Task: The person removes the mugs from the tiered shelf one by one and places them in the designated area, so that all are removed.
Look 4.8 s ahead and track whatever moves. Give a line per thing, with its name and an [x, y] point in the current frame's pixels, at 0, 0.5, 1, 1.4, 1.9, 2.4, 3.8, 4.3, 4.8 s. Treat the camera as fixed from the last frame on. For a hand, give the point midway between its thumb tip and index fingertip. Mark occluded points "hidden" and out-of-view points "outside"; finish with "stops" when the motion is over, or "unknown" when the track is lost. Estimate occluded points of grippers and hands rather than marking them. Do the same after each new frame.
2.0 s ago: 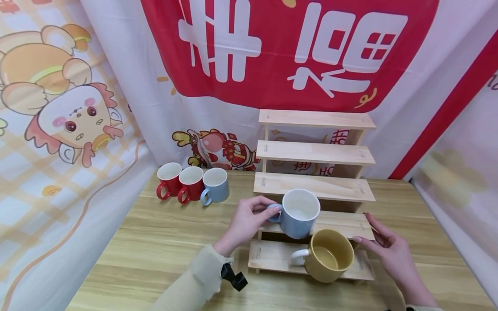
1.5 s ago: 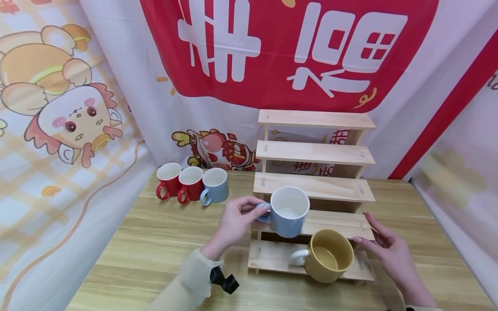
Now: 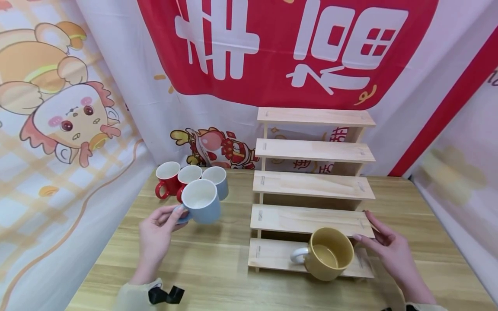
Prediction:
light blue mug: [201, 201] [175, 207] [158, 211] stops
left hand: [179, 206] [154, 214] [139, 219] [142, 217] [144, 219] [135, 213] [222, 207] [255, 223] [276, 238]

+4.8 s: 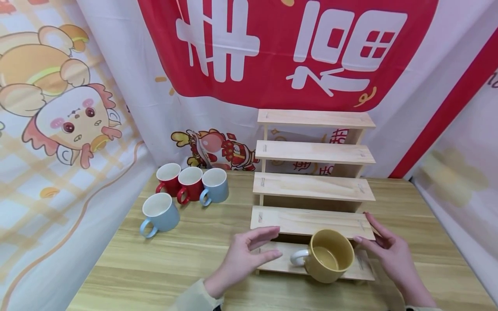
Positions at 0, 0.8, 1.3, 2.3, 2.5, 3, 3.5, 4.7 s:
mustard yellow mug with white handle: [329, 256] [329, 256] [329, 256] [330, 255] [330, 255] [329, 255] [328, 255] [266, 245]
left hand: [276, 240] [288, 256] [292, 258] [303, 256] [303, 254] [303, 253] [301, 256] [240, 249]

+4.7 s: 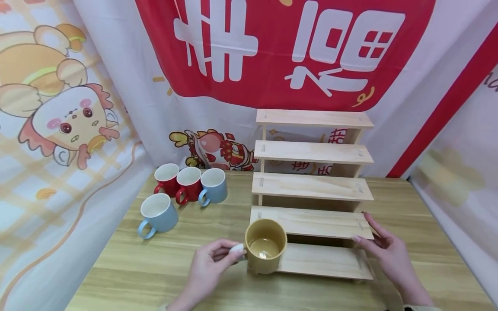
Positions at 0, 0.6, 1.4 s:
mustard yellow mug with white handle: [265, 245] [233, 233] [188, 213]
left hand: [239, 250] [207, 237] [172, 224]

